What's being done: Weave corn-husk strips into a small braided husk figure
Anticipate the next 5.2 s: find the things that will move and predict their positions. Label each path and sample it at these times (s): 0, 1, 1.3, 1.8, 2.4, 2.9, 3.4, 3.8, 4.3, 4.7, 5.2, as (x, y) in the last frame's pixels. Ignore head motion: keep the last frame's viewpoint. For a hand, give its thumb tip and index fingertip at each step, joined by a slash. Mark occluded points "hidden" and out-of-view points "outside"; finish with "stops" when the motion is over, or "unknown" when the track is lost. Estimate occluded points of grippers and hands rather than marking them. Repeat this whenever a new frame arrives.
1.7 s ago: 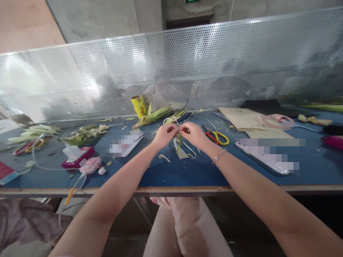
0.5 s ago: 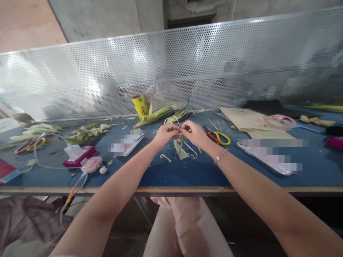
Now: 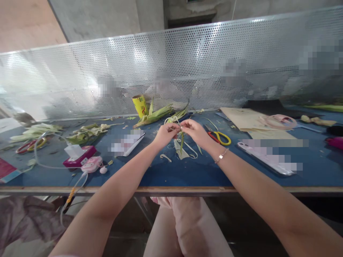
small braided corn-husk figure: (181, 131) (180, 130) (179, 130) (178, 128) (178, 128) (178, 130) (176, 129) (176, 130) (173, 125) (174, 129) (175, 131)
left hand: (181, 130)/(180, 129) (179, 128)/(176, 132) (180, 124)/(173, 133) (177, 120)/(170, 130) (179, 121)/(176, 130) (180, 123)/(172, 133) (177, 121)/(170, 131) (176, 120)/(170, 131) (171, 119)/(166, 130) (174, 119)/(170, 131) (176, 119)/(171, 131)
right hand: (181, 128)/(181, 126) (182, 124)/(188, 131) (180, 125)/(188, 133) (180, 124)/(189, 132) (180, 123)/(187, 132) (178, 126)/(186, 135) (177, 127)/(186, 136) (178, 130)/(186, 136) (180, 124)/(183, 128) (176, 129)/(178, 132) (175, 133)/(177, 133)

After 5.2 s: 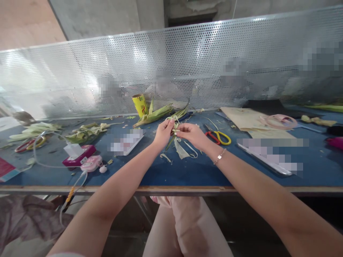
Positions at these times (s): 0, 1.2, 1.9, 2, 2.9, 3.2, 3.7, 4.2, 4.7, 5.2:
small braided corn-husk figure: (175, 130) (180, 125) (179, 124) (180, 124) (180, 127) (179, 125) (176, 125) (176, 128) (179, 129) (178, 132)
left hand: (176, 118)/(171, 130) (182, 124)/(179, 127) (182, 124)/(180, 125) (182, 124)/(179, 125) (180, 123)/(176, 127) (178, 123)/(175, 127) (171, 120)/(170, 126) (176, 123)/(173, 126) (179, 126)/(178, 127) (178, 129)/(177, 130)
right hand: (175, 132)/(177, 133) (181, 126)/(183, 128) (180, 126)/(183, 125) (184, 124)/(188, 119) (187, 123)/(189, 125) (189, 117)/(189, 120) (182, 120)/(187, 126) (189, 129)/(187, 128) (177, 129)/(183, 131) (177, 137)/(179, 134)

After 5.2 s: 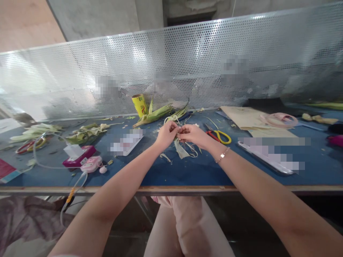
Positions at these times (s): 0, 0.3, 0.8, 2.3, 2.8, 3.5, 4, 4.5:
small braided corn-husk figure: (178, 131) (179, 133) (180, 131) (182, 129) (180, 129) (179, 128) (172, 124) (151, 117)
left hand: (177, 128)/(176, 130) (178, 136)/(180, 134) (181, 132)/(178, 136) (182, 132)/(180, 135) (180, 131)/(178, 133) (182, 132)/(180, 133) (172, 125)/(170, 126) (155, 119)/(153, 121)
right hand: (177, 137)/(179, 134) (180, 136)/(180, 131) (182, 132)/(182, 128) (181, 129)/(181, 126) (181, 133)/(179, 128) (180, 130)/(179, 120) (184, 127)/(181, 128) (211, 128)/(212, 123)

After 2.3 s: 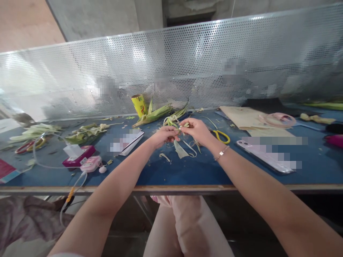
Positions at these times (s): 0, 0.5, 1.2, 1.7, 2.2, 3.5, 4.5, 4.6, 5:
small braided corn-husk figure: (181, 129) (179, 129) (178, 128) (171, 124) (151, 117) (152, 116) (167, 120) stops
scissors with red and yellow handles: (217, 136) (217, 136) (217, 136) (217, 136) (213, 137) (182, 136) stops
left hand: (181, 132)/(179, 135) (179, 131)/(178, 133) (181, 132)/(179, 133) (172, 125)/(169, 126) (154, 119)/(153, 121) (154, 118)/(153, 120) (165, 118)/(163, 123) stops
right hand: (180, 128)/(180, 126) (180, 133)/(178, 128) (180, 130)/(178, 120) (183, 127)/(180, 128) (210, 128)/(211, 123) (174, 138)/(180, 132) (174, 134)/(181, 131) (174, 133)/(181, 131) unknown

